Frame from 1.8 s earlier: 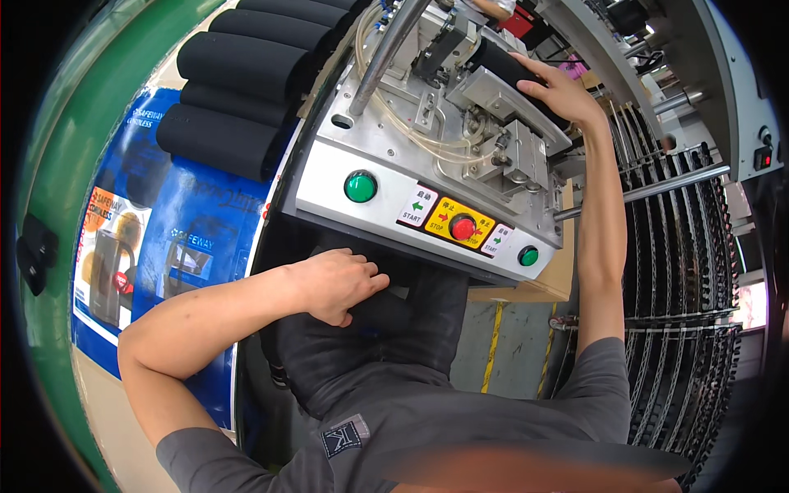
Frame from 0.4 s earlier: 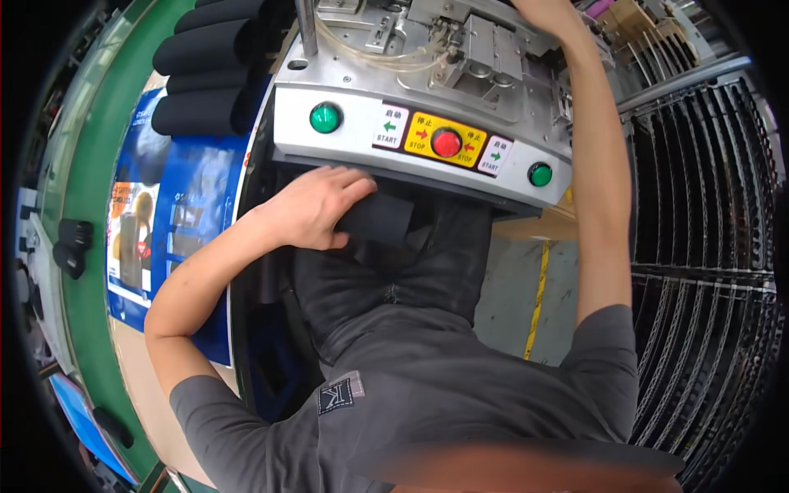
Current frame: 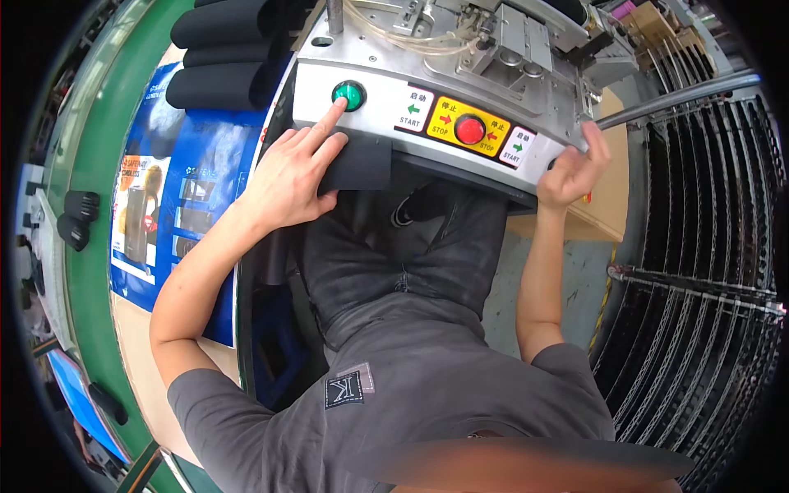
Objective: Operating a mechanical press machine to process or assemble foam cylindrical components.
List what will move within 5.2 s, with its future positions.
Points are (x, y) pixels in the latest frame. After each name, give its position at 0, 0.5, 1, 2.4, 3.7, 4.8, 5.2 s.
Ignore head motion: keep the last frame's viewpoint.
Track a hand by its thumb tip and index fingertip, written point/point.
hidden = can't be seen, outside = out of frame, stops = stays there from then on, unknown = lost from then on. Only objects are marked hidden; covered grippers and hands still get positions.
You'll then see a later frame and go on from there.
black foam cylinder sleeve: (343, 160) (348, 154) (303, 121) (208, 57) stops
black foam cylinder sleeve: (565, 7) hidden hidden hidden outside (387, 221) (391, 225)
black foam cylinder sleeve: (81, 206) (81, 206) (81, 206) (81, 206) (458, 206) outside outside
left hand: (326, 192)/(345, 146) (326, 169)/(338, 128) (281, 114)/(321, 103) (110, 137)/(106, 104) outside (362, 225)/(389, 193) (362, 228)/(389, 195)
right hand: (573, 145)/(587, 124) (405, 188)/(392, 178) (363, 222)/(350, 225) (384, 234)/(383, 226) (522, 250)/(477, 210) outside outside

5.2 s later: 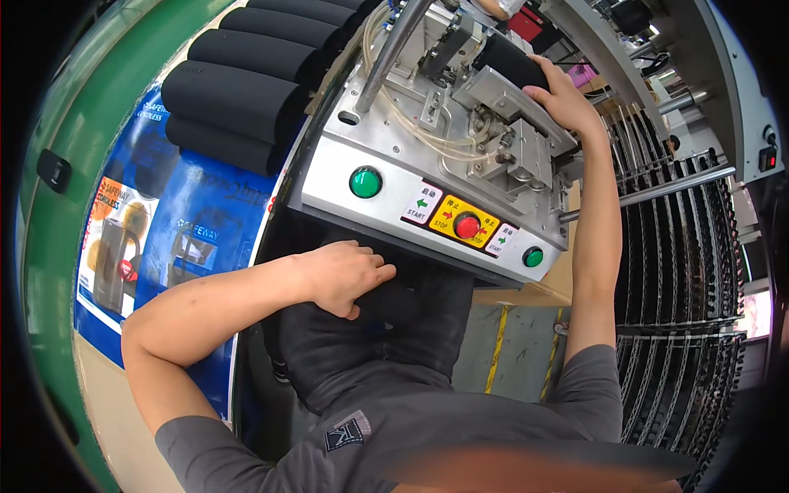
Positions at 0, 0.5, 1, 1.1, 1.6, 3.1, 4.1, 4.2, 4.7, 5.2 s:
black foam cylinder sleeve: (380, 303) (376, 303) (372, 303) (371, 308) (373, 293) (357, 233) (331, 206) (320, 211) (188, 221) (205, 174)
black foam cylinder sleeve: (517, 70) (523, 80) (521, 78) (521, 78) (547, 104) hidden hidden hidden hidden hidden
left hand: (350, 304)/(377, 274) (347, 306)/(375, 277) (345, 308)/(372, 280) (344, 311)/(371, 284) (347, 301)/(379, 271) (327, 246)/(353, 207) (324, 211)/(330, 181) (302, 221)/(309, 167) (180, 245)/(200, 181) (191, 198)/(223, 138)
right hand: (527, 87)/(528, 59) (530, 88)/(524, 61) (526, 86)/(520, 63) (524, 87)/(516, 69) (516, 103)/(512, 91) (406, 248)/(393, 250) (367, 269)/(359, 270) (372, 269)/(364, 270) (349, 294)/(346, 289) (347, 297)/(343, 287)

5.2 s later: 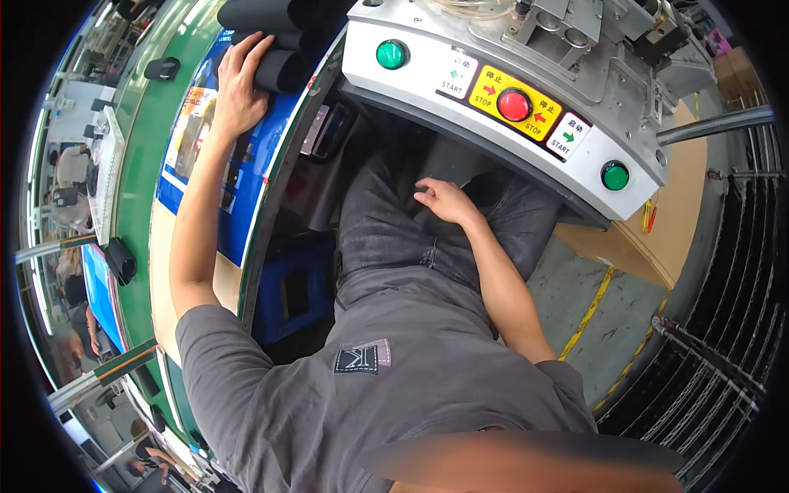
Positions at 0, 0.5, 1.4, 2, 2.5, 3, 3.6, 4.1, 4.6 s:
black foam cylinder sleeve: (162, 69) (162, 69) (162, 69) (162, 69) (162, 69) (162, 69) (162, 69) (141, 70) hidden
left hand: (257, 89)/(274, 40) (258, 87)/(275, 42) (261, 90)/(275, 39) (332, 211)/(347, 189) (351, 196)/(346, 167) (222, 117)/(216, 97) (205, 45)/(187, 53) (168, 58)/(152, 74) unknown
right hand: (419, 196)/(421, 188) (418, 197)/(421, 189) (415, 199)/(417, 189) (418, 196)/(419, 186) (418, 194)/(420, 184) (417, 199)/(419, 188) (438, 203)/(442, 199) (433, 203)/(438, 198) (383, 209)/(377, 183)

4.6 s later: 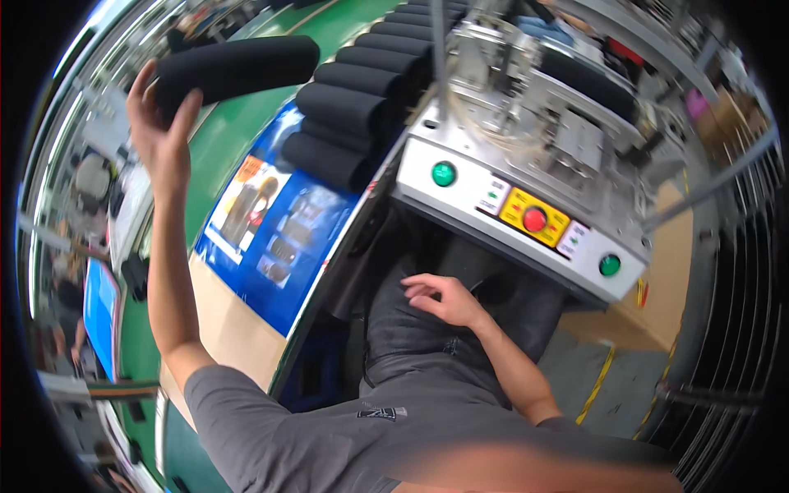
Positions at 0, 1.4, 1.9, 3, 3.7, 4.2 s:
black foam cylinder sleeve: (588, 81) (456, 289) (445, 292) (445, 292) (443, 292) (441, 285)
black foam cylinder sleeve: (234, 70) (623, 148) (596, 76) (598, 78) (599, 88) hidden
left hand: (199, 99)/(164, 74) (433, 295)/(474, 269) (428, 294)/(453, 272) (425, 296)/(449, 271) (423, 295)/(446, 270) (417, 291)/(439, 266)
right hand: (418, 302)/(412, 280) (614, 187)/(648, 140) (592, 85)/(588, 50) (594, 88)/(591, 57) (594, 91)/(587, 63) (579, 160)/(576, 133)

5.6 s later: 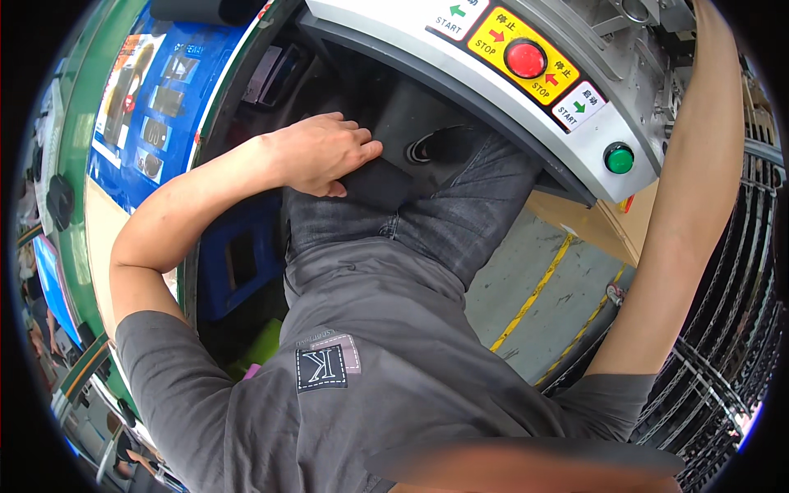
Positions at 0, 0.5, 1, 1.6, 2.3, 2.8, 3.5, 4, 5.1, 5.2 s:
black foam cylinder sleeve: (364, 180) (360, 196) (373, 194) (374, 186) (376, 176) (380, 162) (381, 68) (383, 64) (348, 11) (350, 10)

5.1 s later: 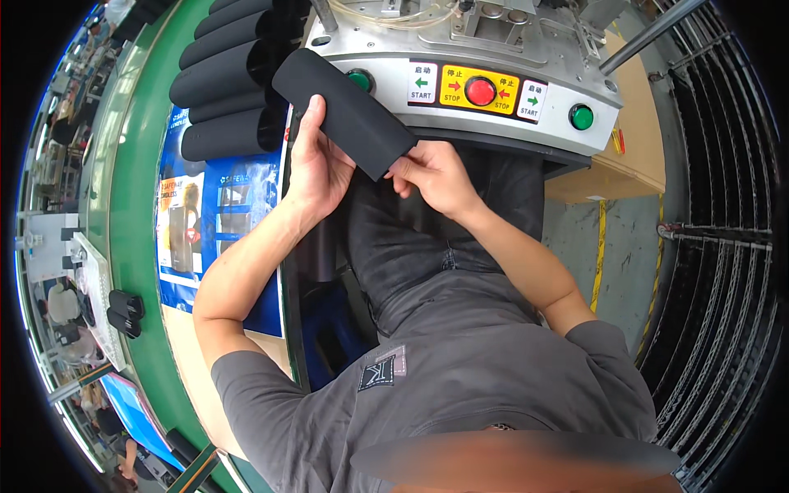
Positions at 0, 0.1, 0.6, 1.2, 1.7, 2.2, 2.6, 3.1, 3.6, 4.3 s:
black foam cylinder sleeve: (344, 113) (344, 111) (415, 164) (404, 153) (253, 103) (217, 110) stops
black foam cylinder sleeve: (127, 304) (127, 304) (127, 304) (127, 304) (127, 304) (127, 304) (127, 304) (127, 304) (119, 283) (330, 243)
left hand: (311, 100)/(352, 97) (312, 100)/(345, 98) (392, 175)/(398, 133) (386, 172)/(399, 138) (241, 142)/(238, 69) (200, 143)/(209, 92) (201, 139)/(213, 86) (114, 221)/(101, 249) (132, 267)/(136, 295) (259, 264)/(307, 192)
right hand: (388, 165)/(383, 176) (406, 153)/(402, 161) (462, 180)/(451, 177) (465, 182)/(445, 183) (427, 156)/(412, 171) (409, 193)/(406, 200) (410, 197)/(410, 202) (415, 202)/(416, 205) (424, 208)/(425, 207) (436, 194)/(391, 199)

